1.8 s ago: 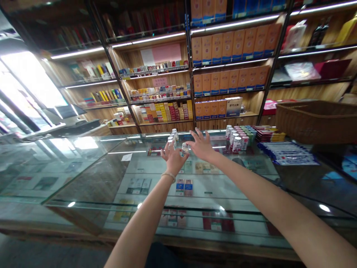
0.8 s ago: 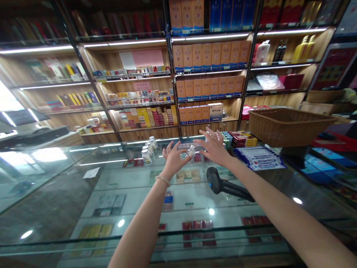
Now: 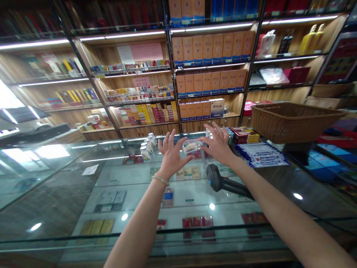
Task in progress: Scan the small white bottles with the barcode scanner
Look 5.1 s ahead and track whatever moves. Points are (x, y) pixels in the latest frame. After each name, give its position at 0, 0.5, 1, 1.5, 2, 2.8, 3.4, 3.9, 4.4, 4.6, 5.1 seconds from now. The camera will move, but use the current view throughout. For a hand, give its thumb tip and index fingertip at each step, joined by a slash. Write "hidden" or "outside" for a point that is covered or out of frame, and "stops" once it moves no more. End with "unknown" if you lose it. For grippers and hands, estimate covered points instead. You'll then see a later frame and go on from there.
black handheld barcode scanner: (224, 182) (224, 182) (224, 182) (224, 182) (224, 182) (215, 160) (214, 165) (213, 166) (214, 166) (214, 166) (216, 161)
left hand: (193, 156)/(186, 140) (191, 154)/(186, 145) (192, 154)/(187, 147) (191, 155)/(187, 147) (189, 155)/(185, 147) (184, 153)/(180, 146) stops
right hand: (201, 147)/(200, 141) (202, 148)/(202, 143) (205, 159)/(205, 141) (214, 196)/(218, 165) (222, 190)/(220, 179) (213, 169)/(208, 158) (213, 175)/(207, 162) (213, 175)/(207, 163) (214, 176)/(206, 162) (213, 176)/(208, 162) (218, 170)/(213, 159)

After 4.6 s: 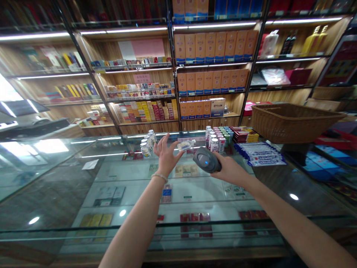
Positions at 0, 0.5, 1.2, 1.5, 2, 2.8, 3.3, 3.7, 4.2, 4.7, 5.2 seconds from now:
black handheld barcode scanner: (213, 163) (215, 159) (219, 167) (218, 169) (218, 170) (219, 172) (220, 174) stops
right hand: (212, 173)/(207, 159) (216, 167)/(212, 156) (222, 173)/(217, 163) (221, 175)/(218, 166) (218, 177)/(215, 167) (215, 183)/(215, 166) (210, 152)/(210, 146) (195, 139)/(199, 142) (194, 141)/(197, 144) (193, 141)/(197, 143) (195, 144)/(195, 140)

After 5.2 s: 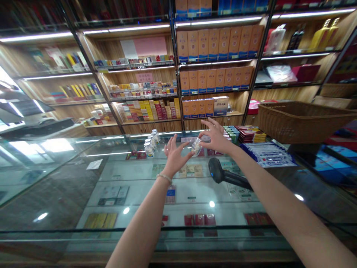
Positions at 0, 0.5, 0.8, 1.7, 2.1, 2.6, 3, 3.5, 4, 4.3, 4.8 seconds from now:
small white bottle: (196, 147) (193, 145) (192, 144) (193, 153) (193, 153) (194, 152) (199, 147) (203, 139) (203, 134) (203, 131) (203, 131)
left hand: (193, 152)/(189, 144) (194, 154)/(189, 151) (193, 152)/(187, 149) (198, 160)/(190, 159) (195, 162)/(189, 159) (192, 159)/(190, 158) (196, 153)/(195, 153) (201, 145)/(200, 145) (202, 139)/(201, 138) (201, 136)/(200, 136) (202, 135)/(200, 135)
right hand: (200, 144)/(200, 140) (198, 142)/(196, 137) (197, 140)/(198, 137) (196, 149)/(194, 150) (201, 148)/(194, 148) (198, 151)/(194, 147) (202, 137)/(200, 143) (205, 127)/(204, 135) (204, 121)/(204, 129) (204, 120)/(203, 126) (204, 121)/(203, 126)

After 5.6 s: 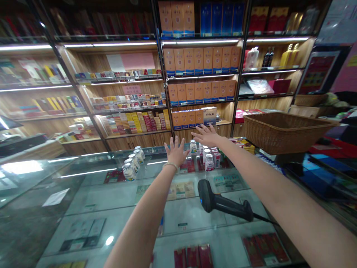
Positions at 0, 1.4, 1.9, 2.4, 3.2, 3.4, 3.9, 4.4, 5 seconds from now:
small white bottle: (129, 172) (129, 172) (129, 172) (129, 172) (131, 177) (132, 177) (136, 175) (157, 167) (180, 170)
left hand: (189, 150)/(184, 139) (172, 175)/(168, 160) (146, 173)/(136, 162) (135, 179)/(122, 172) (136, 182)/(128, 179) (136, 182)/(129, 180) (139, 179)/(133, 177) (160, 174)/(155, 172) (179, 180)/(177, 174)
right hand: (194, 139)/(191, 133) (210, 169)/(205, 157) (210, 176)/(205, 163) (189, 179)/(185, 166) (140, 173)/(134, 167) (140, 173)/(131, 167) (145, 170)/(137, 166) (167, 163)/(160, 159) (185, 169)/(184, 164)

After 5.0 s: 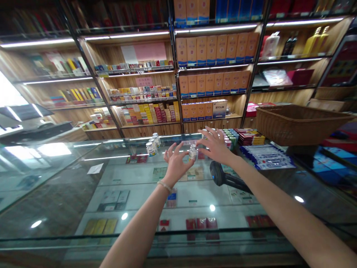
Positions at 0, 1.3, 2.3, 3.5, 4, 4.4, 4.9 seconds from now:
black handheld barcode scanner: (228, 179) (228, 179) (228, 179) (218, 169) (216, 172) stops
right hand: (199, 149)/(197, 146) (205, 148)/(204, 147) (219, 187)/(222, 162) (219, 177)/(212, 163) (217, 182)/(208, 164) (216, 182)/(211, 170) (219, 181)/(213, 166)

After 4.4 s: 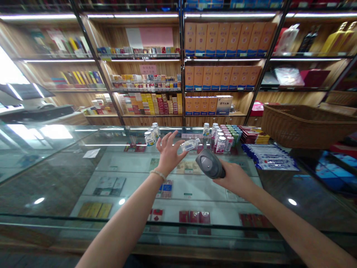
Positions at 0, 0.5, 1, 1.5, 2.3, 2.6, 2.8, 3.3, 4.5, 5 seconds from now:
black handheld barcode scanner: (215, 167) (215, 167) (223, 167) (227, 177) (227, 178) stops
right hand: (213, 177)/(209, 164) (217, 177)/(212, 161) (224, 174)/(220, 160) (229, 184)/(224, 171) (228, 184)/(224, 170) (221, 186)/(224, 164) (212, 152)/(214, 144) (198, 139)/(202, 142) (190, 138)/(196, 136) (194, 141)/(195, 137)

